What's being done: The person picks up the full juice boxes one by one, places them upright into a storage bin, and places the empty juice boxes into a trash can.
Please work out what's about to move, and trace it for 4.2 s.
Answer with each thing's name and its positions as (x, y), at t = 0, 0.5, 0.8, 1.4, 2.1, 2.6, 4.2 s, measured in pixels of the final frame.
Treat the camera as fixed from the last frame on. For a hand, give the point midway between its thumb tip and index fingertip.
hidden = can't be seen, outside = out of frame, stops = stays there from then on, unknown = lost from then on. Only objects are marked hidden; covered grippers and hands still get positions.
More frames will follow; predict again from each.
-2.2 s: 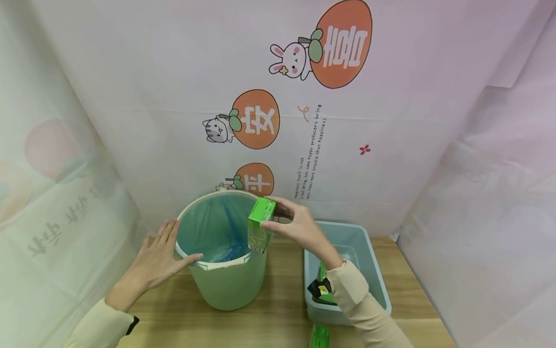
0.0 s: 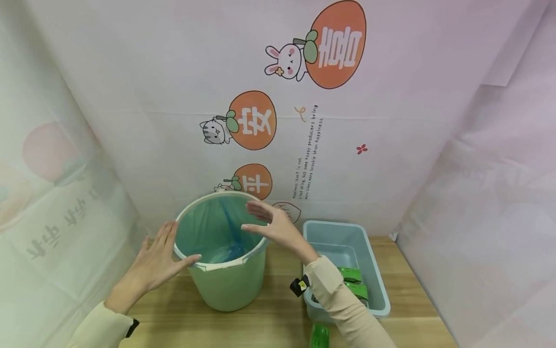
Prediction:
right hand: (250, 214) (262, 221) (271, 230) (281, 250) (288, 275) (290, 289) (290, 318)

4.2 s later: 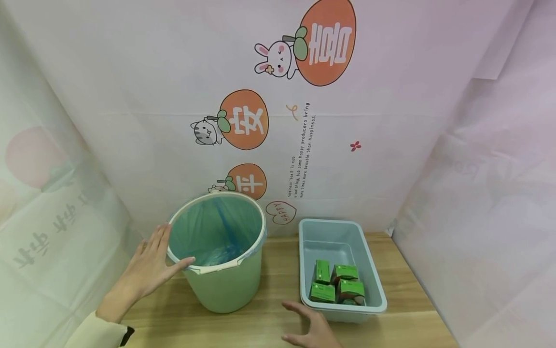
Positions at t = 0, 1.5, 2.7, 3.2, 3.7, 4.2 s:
right hand: (286, 318) (300, 321) (313, 331) stops

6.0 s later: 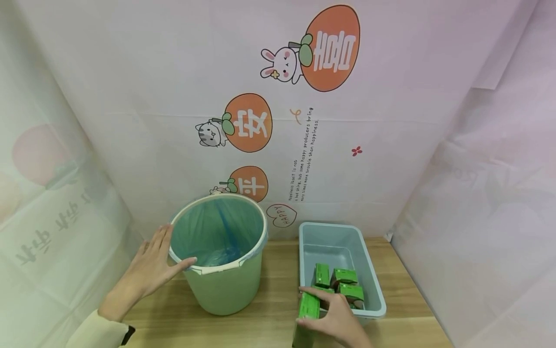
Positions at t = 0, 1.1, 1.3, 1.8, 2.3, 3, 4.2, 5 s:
green juice box: (307, 320) (284, 284) (281, 277) (275, 258) (270, 243) (267, 236) (249, 223) hidden
right hand: (302, 303) (279, 267) (276, 260) (270, 241) (265, 226) (263, 217) (245, 205) unknown

